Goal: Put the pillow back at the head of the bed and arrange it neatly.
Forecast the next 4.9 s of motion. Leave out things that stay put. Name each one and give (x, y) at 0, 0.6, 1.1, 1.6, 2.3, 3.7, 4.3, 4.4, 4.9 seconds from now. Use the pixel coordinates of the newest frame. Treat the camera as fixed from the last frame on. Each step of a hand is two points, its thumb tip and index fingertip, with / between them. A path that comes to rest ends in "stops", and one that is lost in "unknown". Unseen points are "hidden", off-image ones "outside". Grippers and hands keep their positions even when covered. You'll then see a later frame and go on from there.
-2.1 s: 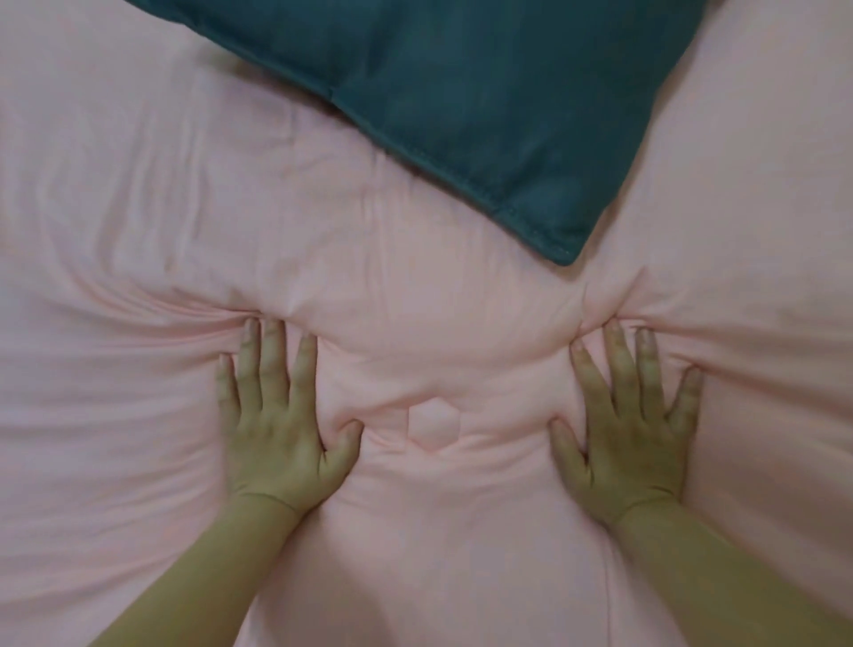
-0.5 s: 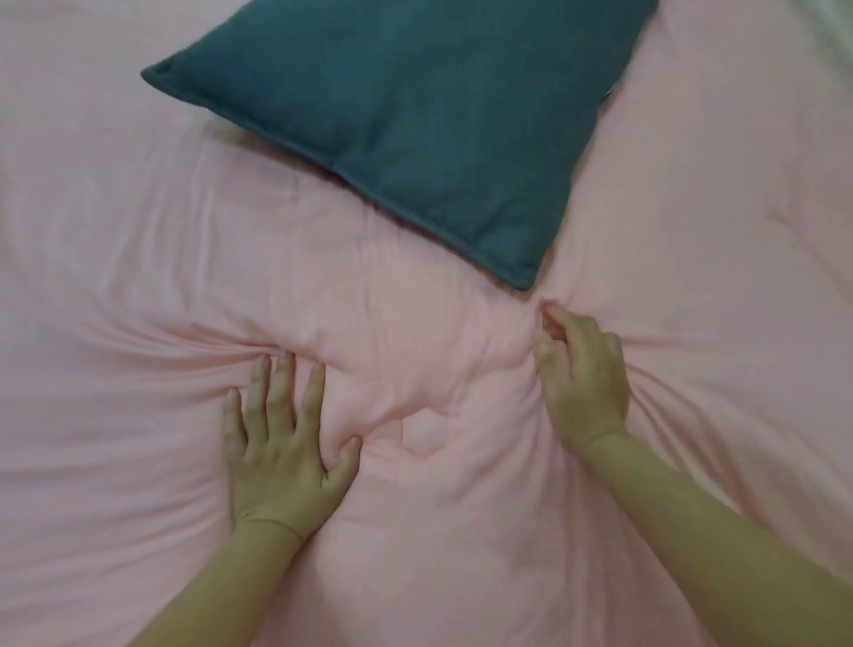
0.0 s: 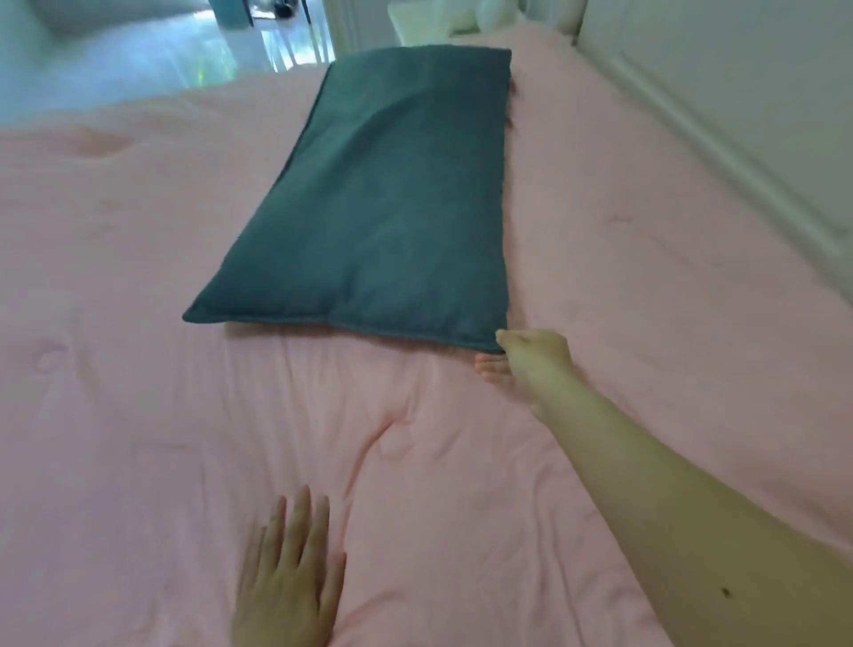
dark teal pillow: (396, 187) (438, 266) (543, 409) (595, 501) (576, 453) (737, 373) (704, 375) (712, 382) (737, 386)
left hand: (336, 531)/(320, 488) (343, 460)/(277, 433) outside/(374, 560) outside (517, 478)/(485, 441) (628, 468)/(637, 482) (632, 471)/(632, 479) (626, 460)/(609, 450) (552, 360)/(508, 316)
right hand: (495, 336)/(484, 341) (633, 505)/(623, 518) outside outside (809, 404)/(794, 386) (762, 469)/(808, 390) outside outside (778, 321)/(830, 269)

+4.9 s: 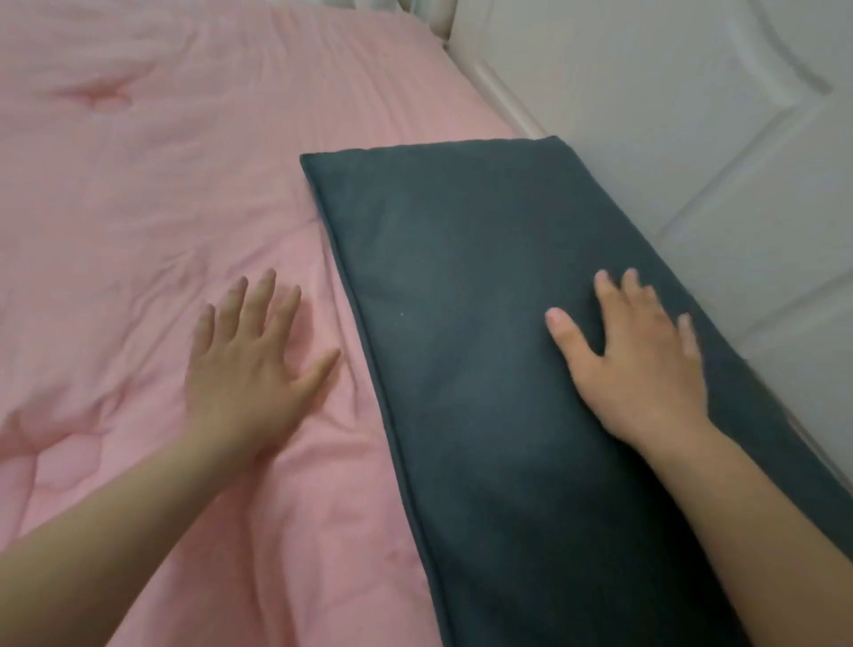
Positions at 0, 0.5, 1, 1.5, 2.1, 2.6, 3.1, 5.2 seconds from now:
left hand: (330, 352)/(292, 296) (314, 374)/(293, 323) (309, 380)/(293, 319) (313, 364)/(295, 316) (308, 377)/(282, 329) outside unknown
right hand: (559, 307)/(613, 260) (365, 268)/(414, 210) (415, 143)/(452, 106) (501, 150)/(543, 139) (516, 390)/(559, 320) outside/(524, 584) unknown

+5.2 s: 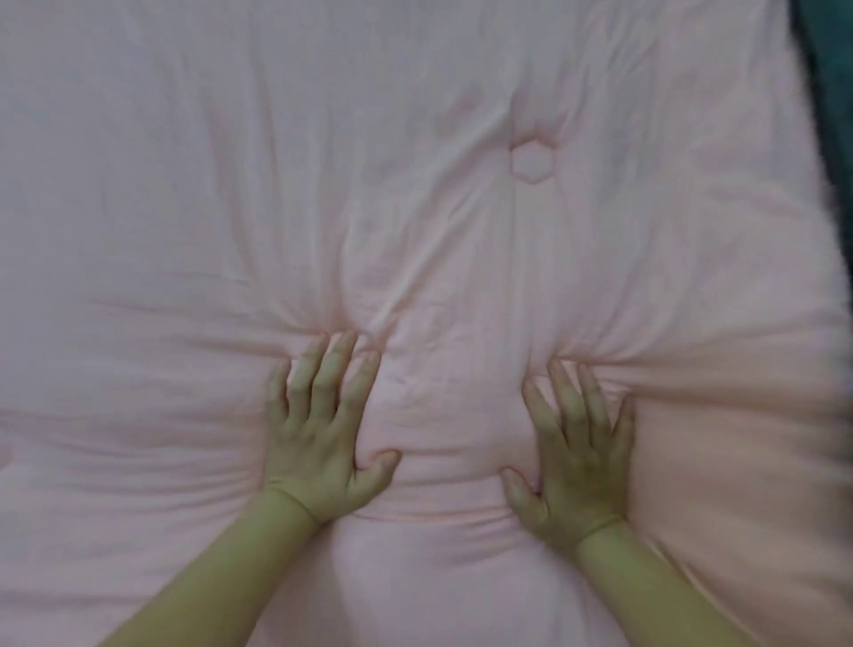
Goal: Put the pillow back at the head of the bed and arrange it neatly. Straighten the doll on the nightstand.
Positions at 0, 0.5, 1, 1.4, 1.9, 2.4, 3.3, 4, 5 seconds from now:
left hand: (402, 431)/(370, 345) (388, 418)/(359, 337) (342, 548)/(308, 450) outside outside outside unknown

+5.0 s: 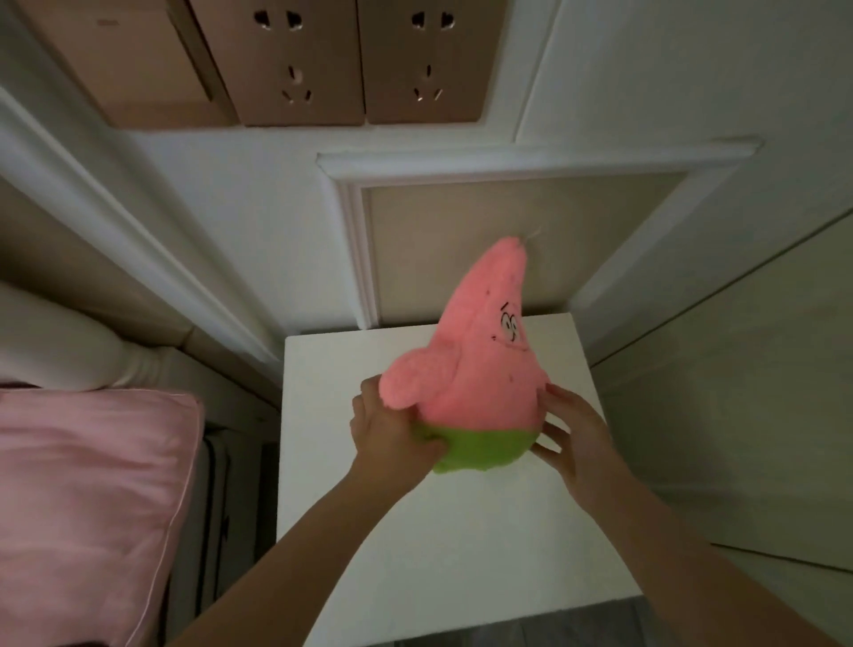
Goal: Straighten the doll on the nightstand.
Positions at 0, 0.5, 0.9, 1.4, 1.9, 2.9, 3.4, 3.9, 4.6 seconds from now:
pink Patrick Star plush: (473, 374) (461, 349) (464, 339) (471, 354) (471, 354) hidden hidden hidden hidden
left hand: (433, 438)/(408, 377) (432, 376)/(399, 372) (434, 371)/(397, 367) (390, 338)/(307, 335) unknown
right hand: (534, 393)/(532, 381) (500, 387)/(530, 356) (498, 377)/(514, 349) (513, 354)/(533, 304) unknown

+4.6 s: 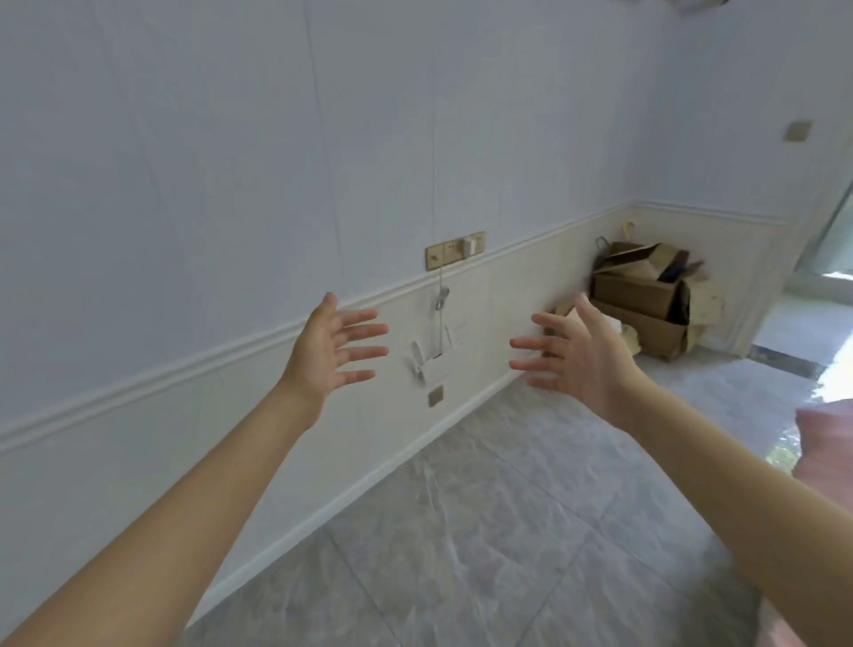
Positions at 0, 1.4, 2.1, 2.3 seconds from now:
left hand: (335, 292)/(381, 314) (776, 153)/(791, 172) outside outside
right hand: (573, 297)/(529, 318) outside/(850, 179) outside outside

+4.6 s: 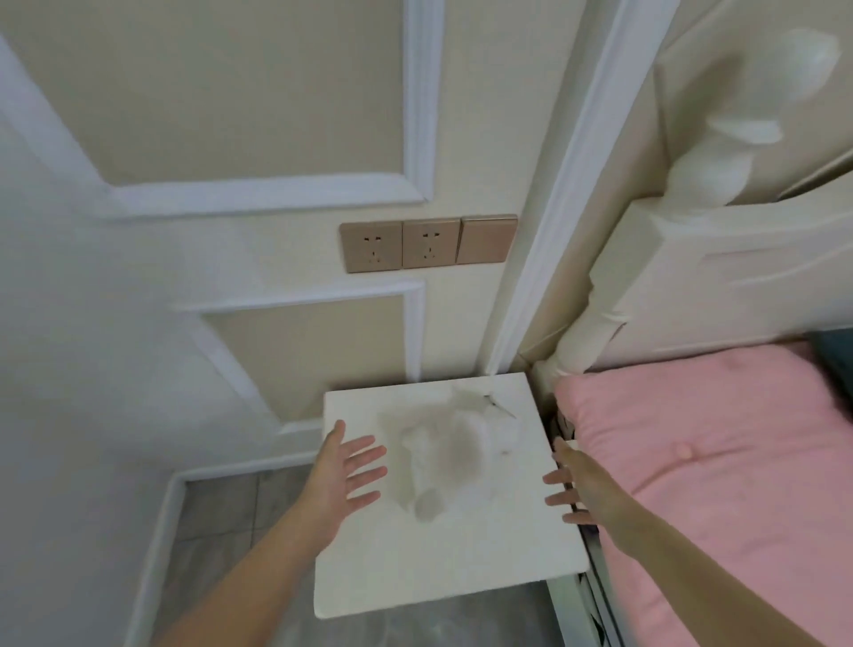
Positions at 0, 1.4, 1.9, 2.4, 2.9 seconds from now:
white plush lamb: (453, 451) (458, 416) (465, 438) (486, 418) (535, 399)
left hand: (346, 422)/(378, 440) (467, 404)/(433, 400) (433, 387)/(435, 394) (475, 372)/(452, 367) (518, 369)/(520, 362)
right hand: (551, 438)/(547, 460) (489, 400)/(480, 413) (483, 365)/(476, 380) (500, 374)/(491, 380) (549, 366)/(543, 367)

